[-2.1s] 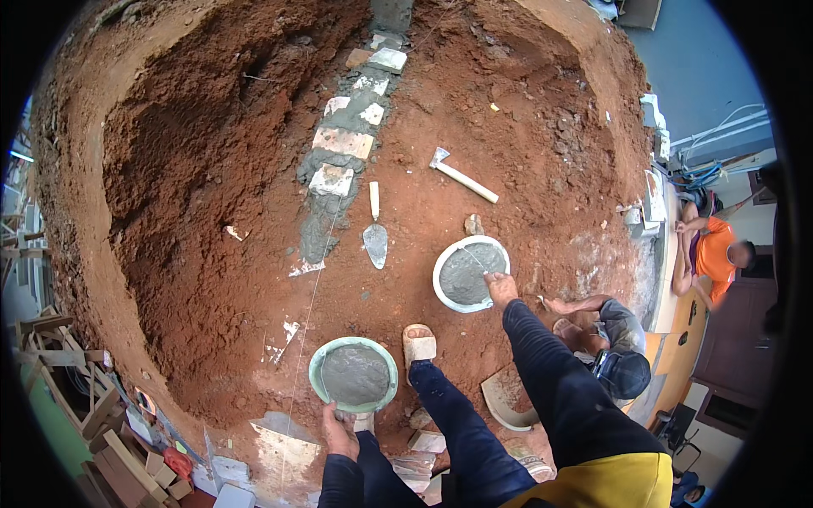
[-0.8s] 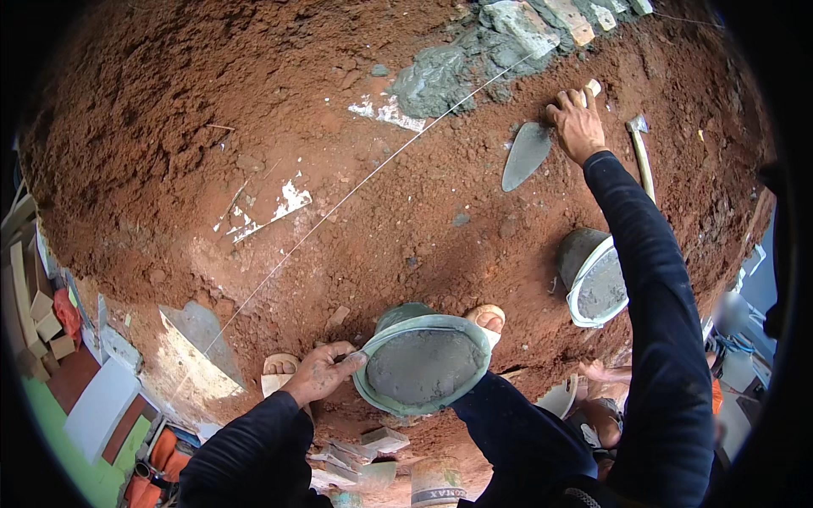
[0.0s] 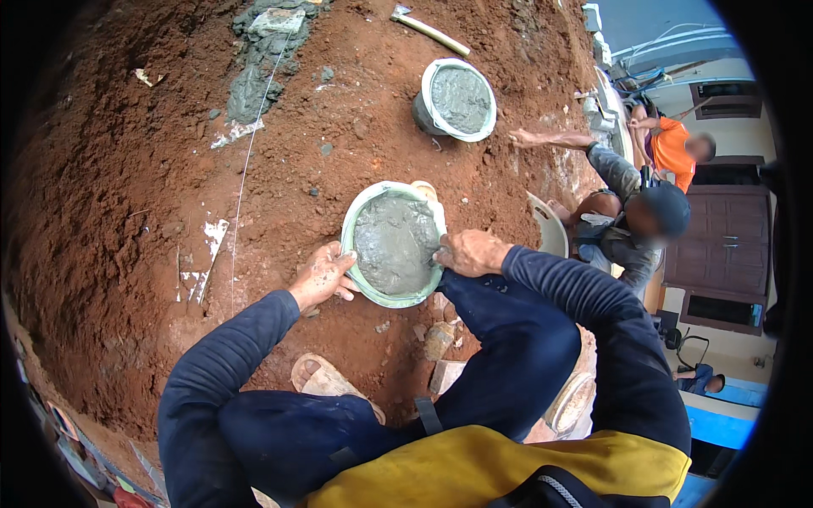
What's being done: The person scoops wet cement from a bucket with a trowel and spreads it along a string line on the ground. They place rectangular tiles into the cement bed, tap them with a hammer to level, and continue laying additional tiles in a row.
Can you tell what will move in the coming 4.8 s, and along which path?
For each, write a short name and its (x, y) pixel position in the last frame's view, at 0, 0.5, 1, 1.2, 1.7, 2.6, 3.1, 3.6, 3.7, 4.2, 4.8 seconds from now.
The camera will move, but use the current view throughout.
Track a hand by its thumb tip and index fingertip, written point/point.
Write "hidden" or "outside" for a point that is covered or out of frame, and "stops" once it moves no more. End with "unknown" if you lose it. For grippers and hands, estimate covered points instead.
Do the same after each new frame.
pointed trowel: (429, 257) (422, 261) (422, 206) (369, 126) (261, 70) (298, 71) (457, 208) (425, 276) (434, 281) (425, 234) (269, 108)
white string line: (243, 184) (243, 184) (243, 184) (237, 190) (228, 176) (238, 187) (236, 229) (236, 229) (236, 229) (234, 221) (214, 205)
left hand: (354, 255)/(357, 256) (350, 260)/(349, 269) (249, 204)/(238, 206) (253, 207)/(250, 213) (241, 195)/(239, 208) (244, 200)/(243, 214) (349, 259)/(337, 267) (348, 260)/(345, 267) (348, 258)/(345, 267) (243, 226)/(243, 230) (218, 212)/(216, 225)
right hand: (441, 257)/(448, 249) (435, 270)/(440, 265) (456, 209)/(461, 213) (408, 122)/(416, 130) (280, 106)/(290, 98) (316, 90)/(327, 82) (485, 213)/(501, 217) (428, 279)/(436, 276) (438, 277)/(448, 273) (455, 235)/(463, 236) (310, 125)/(312, 112)

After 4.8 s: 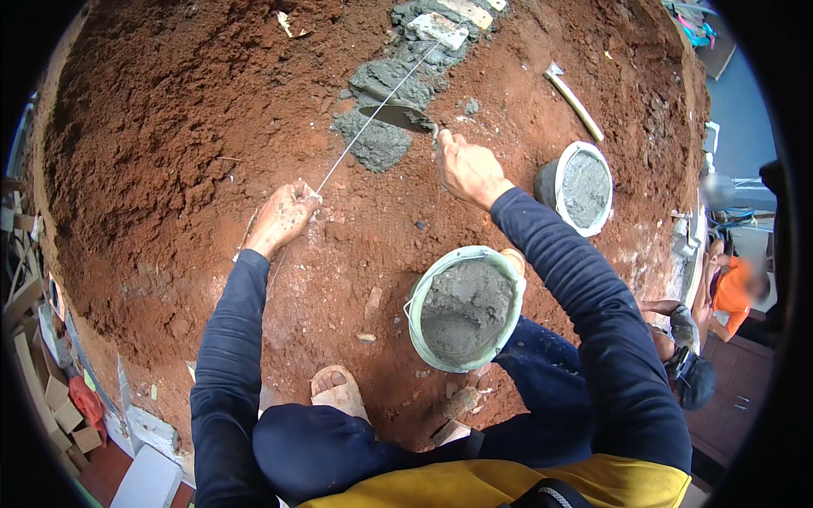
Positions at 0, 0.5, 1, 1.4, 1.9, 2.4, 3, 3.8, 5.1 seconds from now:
pointed trowel: (412, 121) (549, 265) (484, 344) (500, 342) (453, 236) (496, 323) (480, 340) (504, 328) (492, 171)
white string line: (316, 193) (329, 224) (329, 224) (318, 232) (315, 220) (329, 225) stops
left hand: (317, 201)/(309, 211) (406, 280)/(393, 232) (437, 297)/(436, 264) (324, 245)/(323, 244) (315, 233)/(310, 230) (431, 308)/(431, 280) (447, 318)/(440, 280) (340, 241)/(323, 216) (367, 249)/(348, 213)
right hand: (443, 156)/(448, 142) (583, 301)/(596, 294) (487, 349)/(496, 348) (523, 356)/(534, 363) (476, 257)/(495, 258) (503, 331)/(511, 317) (482, 347)/(490, 350) (519, 348)/(532, 355) (514, 194)/(527, 188)

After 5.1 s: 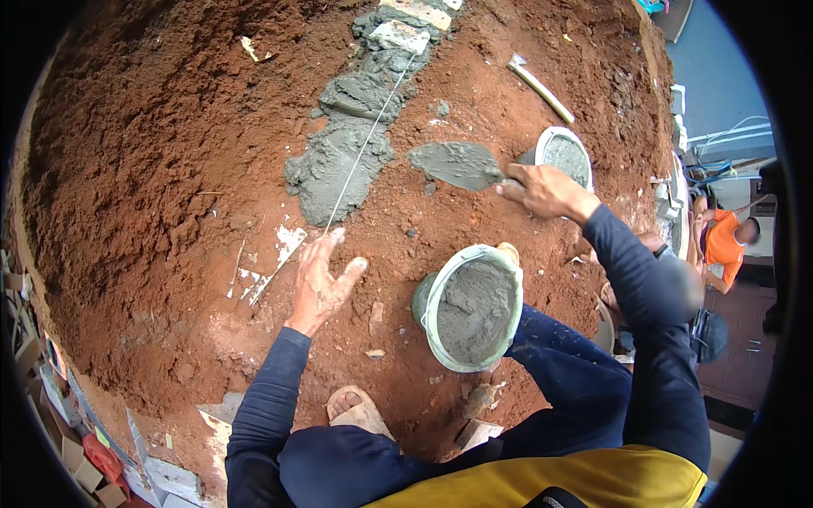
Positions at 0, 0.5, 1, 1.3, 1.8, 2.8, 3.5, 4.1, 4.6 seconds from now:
green cement bucket: (470, 307) (479, 311) (483, 336) (470, 310) (468, 310) (468, 310) (481, 322) (464, 309) (462, 309)
pointed trowel: (474, 169) (504, 309) (500, 353) (480, 344) (504, 323) (508, 281) (498, 325) (485, 335) (408, 77)
white string line: (328, 229) (328, 229) (328, 229) (328, 229) (335, 234) (314, 258) stops
left hand: (363, 265)/(337, 232) (460, 328)/(456, 284) (461, 348)/(462, 304) (435, 321)/(432, 286) (342, 246)/(325, 219) (434, 299)/(405, 251) (464, 328)/(466, 283) (416, 294)/(419, 275) (430, 329)/(430, 282)
right hand: (500, 189)/(510, 181) (517, 336)/(524, 324) (501, 358)/(513, 352) (485, 351)/(495, 359) (529, 346)/(537, 356) (531, 313)/(537, 298) (506, 351)/(512, 335) (504, 359)/(508, 354) (423, 63)/(400, 87)

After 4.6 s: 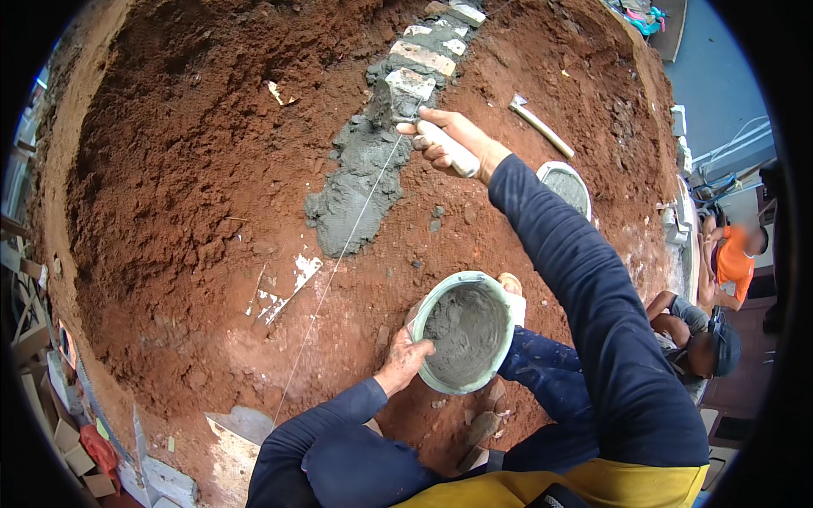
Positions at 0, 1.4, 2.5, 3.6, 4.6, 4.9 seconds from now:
green cement bucket: (462, 333) (268, 326) (240, 236) (252, 283) (197, 249) (204, 244)
pointed trowel: (409, 123) (329, 288) (377, 78) (314, 268) (284, 214) (252, 242)
left hand: (432, 351)/(433, 309) (240, 334)/(251, 264) (179, 240)/(187, 225) (231, 282)/(225, 239) (161, 260)/(154, 234) (157, 252)/(150, 220)
right hand: (421, 111)/(402, 132) (347, 309)/(366, 297) (394, 124)/(408, 120) (327, 279)/(344, 285) (336, 243)/(337, 249) (301, 264)/(303, 249)

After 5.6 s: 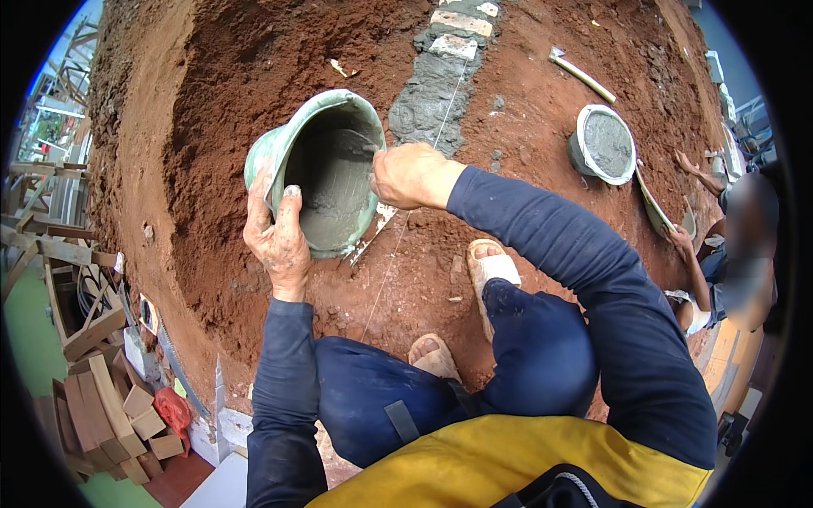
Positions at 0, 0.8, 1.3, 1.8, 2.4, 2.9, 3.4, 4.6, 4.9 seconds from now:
green cement bucket: (320, 174) (298, 187) (434, 168) (560, 218) (216, 373) (278, 419) (271, 417) stops
pointed trowel: (367, 152) (424, 130) (614, 194) (651, 380) (555, 148) (482, 133) (526, 135) (545, 309) (568, 343)
left hand: (295, 197)/(281, 170) (249, 204)/(243, 191) (377, 169)/(378, 155) (534, 196)/(531, 186) (241, 429)/(234, 428) (291, 446)/(298, 446) (369, 491)/(334, 476) (466, 504)/outside (479, 495)/(475, 504)
right hand: (375, 184)/(398, 175) (430, 126)/(414, 145) (598, 224)/(590, 229) (620, 388)/(617, 388) (550, 195)/(556, 195) (517, 186)/(515, 187) (575, 167)/(582, 168) (585, 317)/(599, 306) (607, 365)/(621, 352)

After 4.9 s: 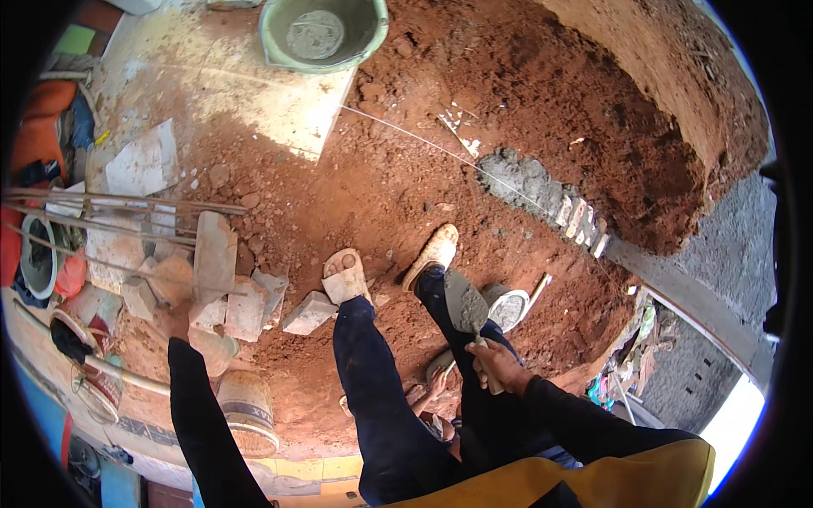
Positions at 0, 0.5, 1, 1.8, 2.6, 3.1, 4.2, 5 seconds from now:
pointed trowel: (469, 314) (473, 318) (554, 239) (568, 233) (550, 234) (559, 232) (573, 223) (571, 219)
cream-orange rectangular tile: (171, 281) (206, 355) (525, 270) (553, 180) (537, 185) (536, 190) stops
white string line: (419, 138) (419, 138) (419, 138) (419, 138) (419, 138) (484, 182) (548, 207) (548, 207)
left hand: (185, 297)/(164, 297) (201, 368)/(184, 370) (525, 297)/(501, 266) (567, 179)/(559, 168) (551, 180)/(544, 172) (551, 185)/(543, 177) (545, 190)/(542, 172) (540, 193)/(543, 176)
right hand: (471, 346)/(473, 352) (469, 365)/(472, 365) (561, 292)/(529, 280) (551, 229)/(552, 229) (539, 221)/(538, 222) (549, 223)/(547, 223) (567, 214)/(567, 213) (566, 215)/(564, 213)

